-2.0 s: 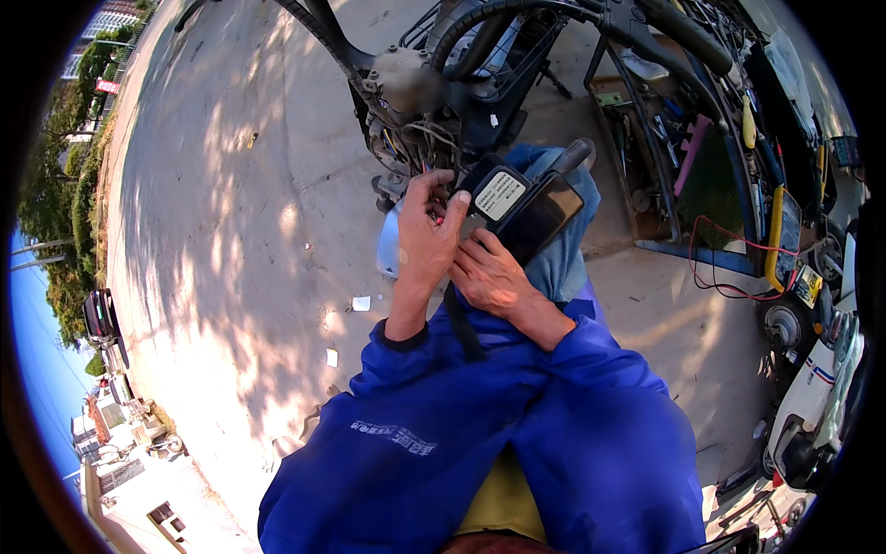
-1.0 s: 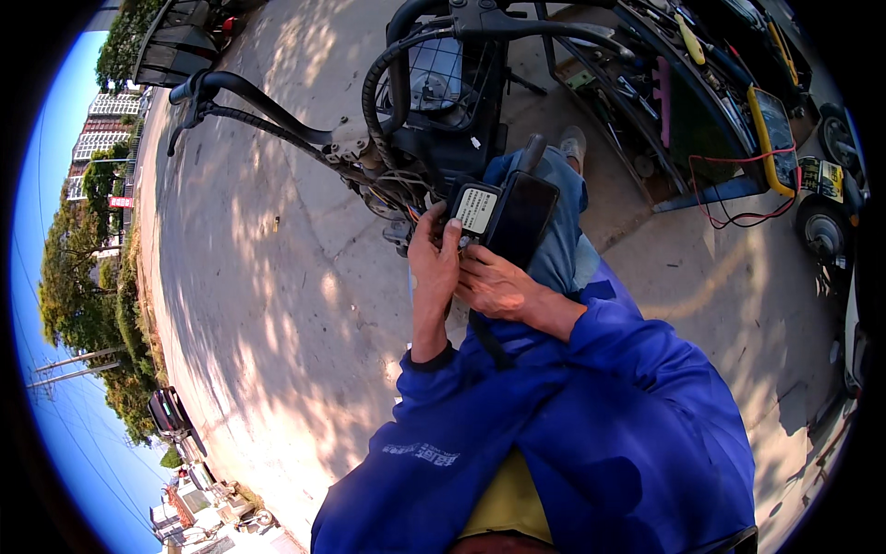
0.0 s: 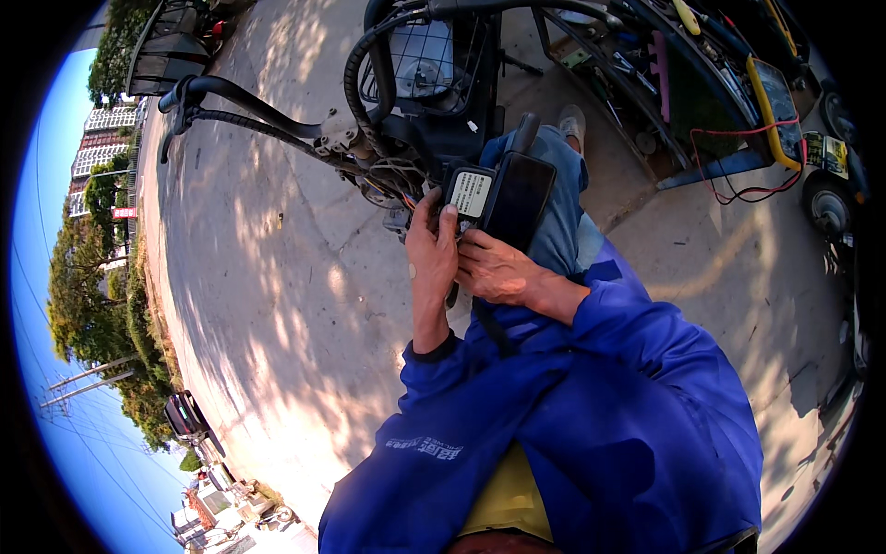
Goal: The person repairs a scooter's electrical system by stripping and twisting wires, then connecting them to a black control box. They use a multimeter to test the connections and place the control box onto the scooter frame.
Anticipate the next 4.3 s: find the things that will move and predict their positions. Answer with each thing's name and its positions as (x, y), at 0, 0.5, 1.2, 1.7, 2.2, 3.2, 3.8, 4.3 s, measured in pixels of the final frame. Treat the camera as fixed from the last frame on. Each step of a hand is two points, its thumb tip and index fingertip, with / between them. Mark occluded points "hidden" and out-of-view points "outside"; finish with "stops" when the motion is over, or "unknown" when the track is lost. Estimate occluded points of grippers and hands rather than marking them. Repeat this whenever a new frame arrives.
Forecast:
left hand: (446, 207)/(437, 191) (445, 207)/(438, 191) (444, 207)/(437, 192) (445, 207)/(437, 192) (444, 207)/(437, 192) (445, 207)/(437, 192) (446, 207)/(438, 192) (416, 214)/(419, 205)

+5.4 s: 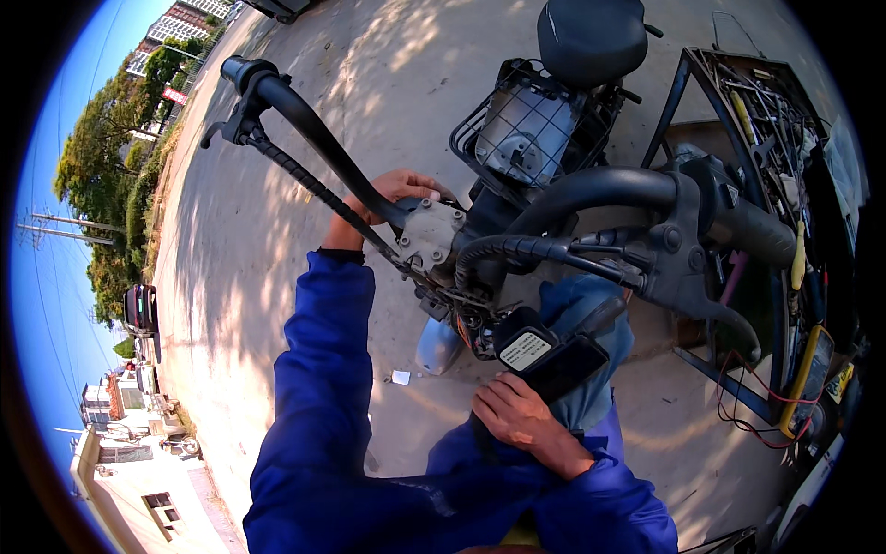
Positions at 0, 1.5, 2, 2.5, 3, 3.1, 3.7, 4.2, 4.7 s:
left hand: (436, 195)/(449, 197) (430, 202)/(443, 203) (433, 202)/(440, 206) (437, 194)/(444, 200) (428, 181)/(439, 184) (427, 177)/(439, 180) (414, 166)/(428, 163) (377, 234)/(377, 216) (496, 354)/(482, 319)
right hand: (489, 411)/(480, 398) (492, 414)/(484, 399) (491, 414)/(484, 399) (492, 413)/(486, 398) (490, 405)/(489, 398) (488, 407)/(487, 399) (487, 414)/(480, 405) (518, 414)/(512, 404) (560, 380)/(612, 346)

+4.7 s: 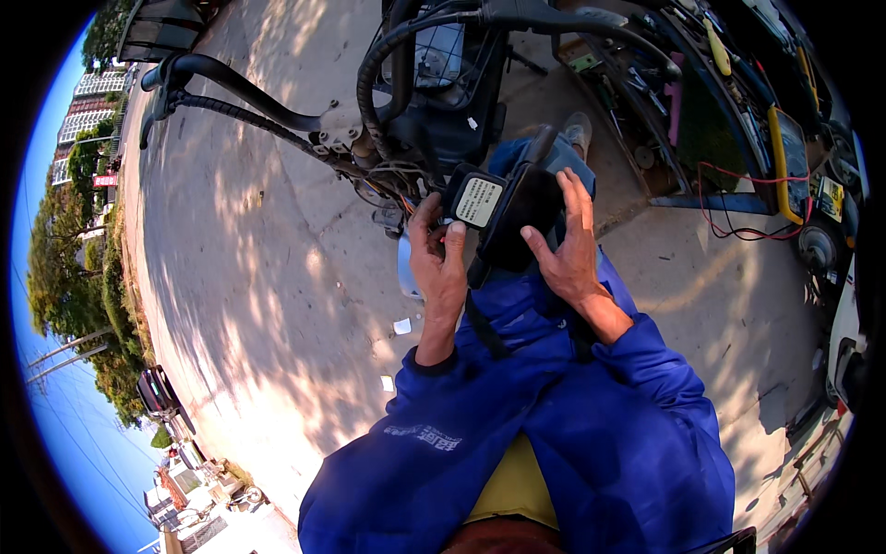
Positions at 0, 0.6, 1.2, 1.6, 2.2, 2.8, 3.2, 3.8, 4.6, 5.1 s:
black control box with white label: (507, 211) (508, 214) (453, 234) (430, 217) (443, 192) (458, 197) (451, 201) stops
left hand: (455, 223)/(431, 198) (468, 212)/(439, 188) (430, 265)/(413, 222) (423, 258)/(407, 220) (448, 253)/(436, 218) (485, 246)/(468, 224) (487, 243)/(467, 224) (488, 246)/(473, 229) stops
right hand: (530, 230)/(564, 174) (537, 222)/(560, 171) (493, 218)/(488, 168) (459, 191)/(469, 123) (487, 179)/(486, 143) (487, 177)/(490, 150) (469, 177)/(468, 153) (481, 184)/(481, 152) (486, 184)/(482, 155) (489, 182)/(483, 156)

